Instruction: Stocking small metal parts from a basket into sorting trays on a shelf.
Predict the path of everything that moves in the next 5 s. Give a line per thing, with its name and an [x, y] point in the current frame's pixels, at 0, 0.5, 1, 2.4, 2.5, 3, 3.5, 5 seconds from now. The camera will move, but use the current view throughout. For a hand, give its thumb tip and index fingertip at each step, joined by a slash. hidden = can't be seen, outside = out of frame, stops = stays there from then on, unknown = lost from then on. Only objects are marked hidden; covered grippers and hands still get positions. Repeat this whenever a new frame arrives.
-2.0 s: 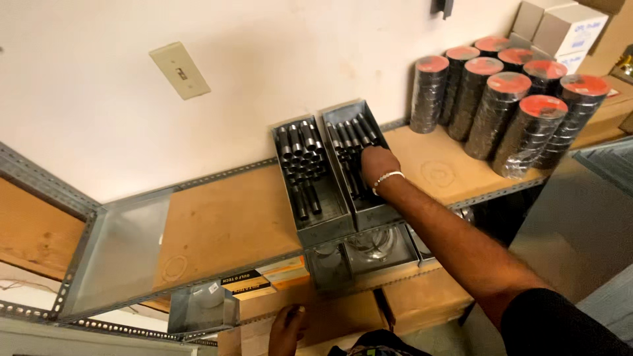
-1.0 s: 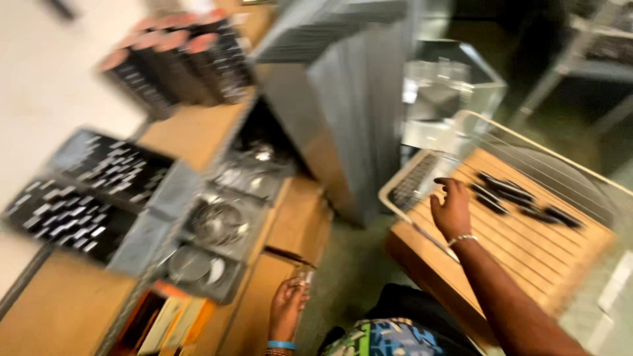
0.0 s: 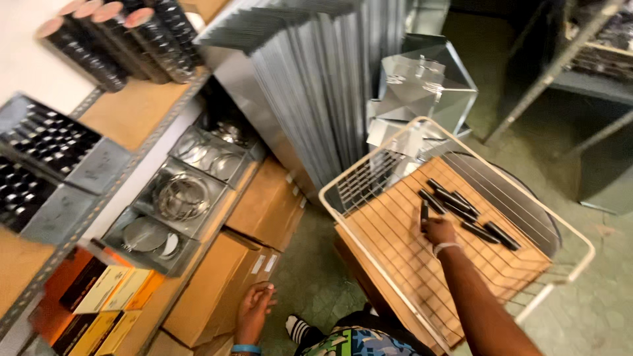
short black metal pipe: [424, 216] [305, 187] [104, 155] hidden hidden hidden hidden hidden
short black metal pipe: [431, 202] [431, 202] [431, 202] [431, 202] [431, 202] [431, 202] [423, 191] [66, 140]
left hand: [270, 288]/[272, 286] [220, 285]/[222, 282] [161, 296]/[170, 295] [212, 265]/[218, 264] [230, 260]/[233, 259] [267, 246]/[271, 243] [266, 258]/[269, 258] [124, 276]/[131, 275]
right hand: [424, 222]/[424, 223] [317, 194]/[314, 191] [133, 161]/[147, 163] [286, 164]/[291, 153] [330, 183]/[340, 170] [423, 206]/[434, 196] [422, 198]/[427, 189] [78, 138]/[86, 132]

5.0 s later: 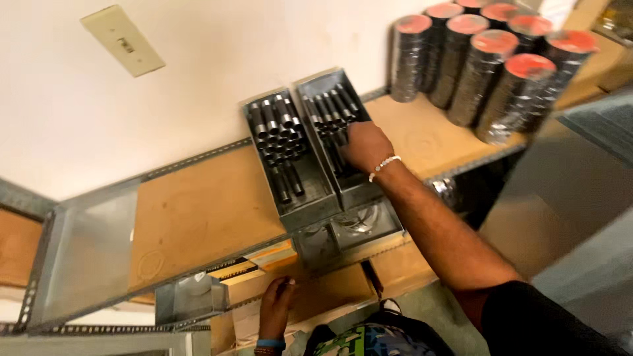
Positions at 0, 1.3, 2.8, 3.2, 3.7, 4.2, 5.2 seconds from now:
thick black metal pipe: outside outside [484, 342] [371, 220] [329, 187] [305, 167] [305, 167]
left hand: [292, 281]/[294, 279] [389, 341]/[390, 336] [320, 326]/[322, 319] [274, 312]/[281, 310] [243, 296]/[248, 289] [262, 286]/[267, 281] outside/[435, 351]
right hand: [349, 149]/[356, 146] outside [472, 352]/[480, 335] [366, 233]/[375, 207] [300, 164]/[300, 167] [319, 162]/[312, 142] outside

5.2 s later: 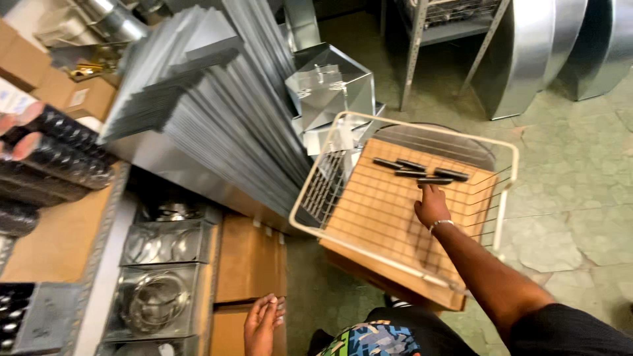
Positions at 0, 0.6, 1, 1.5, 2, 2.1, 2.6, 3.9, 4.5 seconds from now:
short black metal pipe: [433, 181] [422, 182] [338, 209] [161, 271] outside outside hidden hidden hidden
short black metal pipe: [410, 174] [410, 174] [410, 174] [410, 174] [410, 174] [410, 174] [410, 174] [410, 174] [386, 178]
left hand: [273, 302]/[274, 296] [298, 308]/[297, 306] [262, 325]/[263, 319] outside outside outside outside [284, 308]/[286, 306] [273, 331]/[275, 327]
right hand: [418, 201]/[417, 185] [430, 186]/[428, 179] [341, 214]/[339, 204] [180, 268]/[179, 263] [1, 324]/outside outside outside [414, 186]/[408, 165] [385, 184]/[387, 173]

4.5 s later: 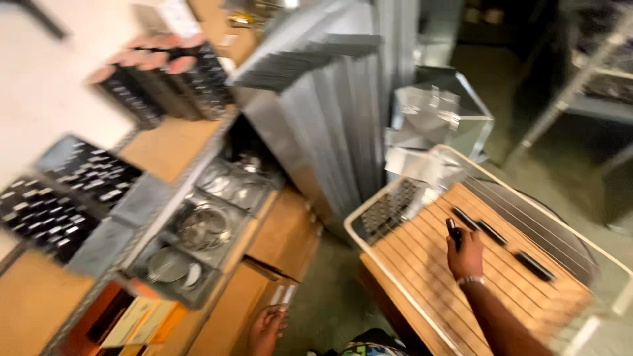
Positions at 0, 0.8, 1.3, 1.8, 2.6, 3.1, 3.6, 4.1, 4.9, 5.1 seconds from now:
short black metal pipe: [453, 233] [132, 180] [58, 168] hidden hidden hidden hidden hidden hidden hidden
short black metal pipe: [466, 219] [466, 219] [466, 219] [466, 219] [466, 219] [449, 211] [404, 186] [258, 193] [66, 142] hidden
left hand: [281, 310]/[283, 307] [183, 351]/[189, 347] outside [166, 344]/[161, 339] [281, 288]/[284, 288] [313, 295]/[314, 295] [261, 301]/[263, 300] [144, 276]/[150, 269] outside [2, 349]/[10, 333]
right hand: [449, 238]/[456, 229] [141, 187]/[148, 179] [72, 171]/[80, 163] [101, 154]/[95, 149] [436, 240]/[447, 228] [446, 217]/[452, 210] [399, 196]/[406, 188] [257, 201]/[264, 188] [81, 149]/[79, 139] [75, 150]/[76, 142]

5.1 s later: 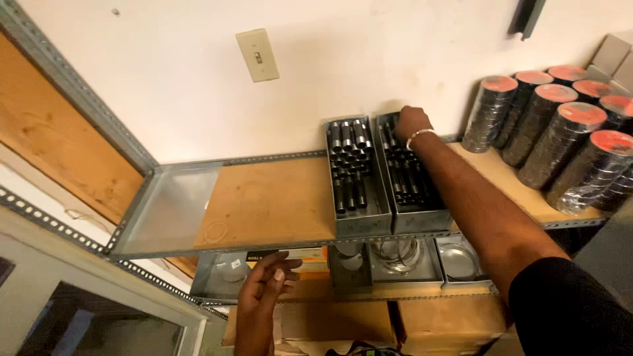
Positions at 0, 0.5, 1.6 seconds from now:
left hand: [280, 270]/[287, 254] [320, 280]/[333, 271] outside
right hand: [401, 128]/[406, 121] [469, 169]/[474, 157] outside

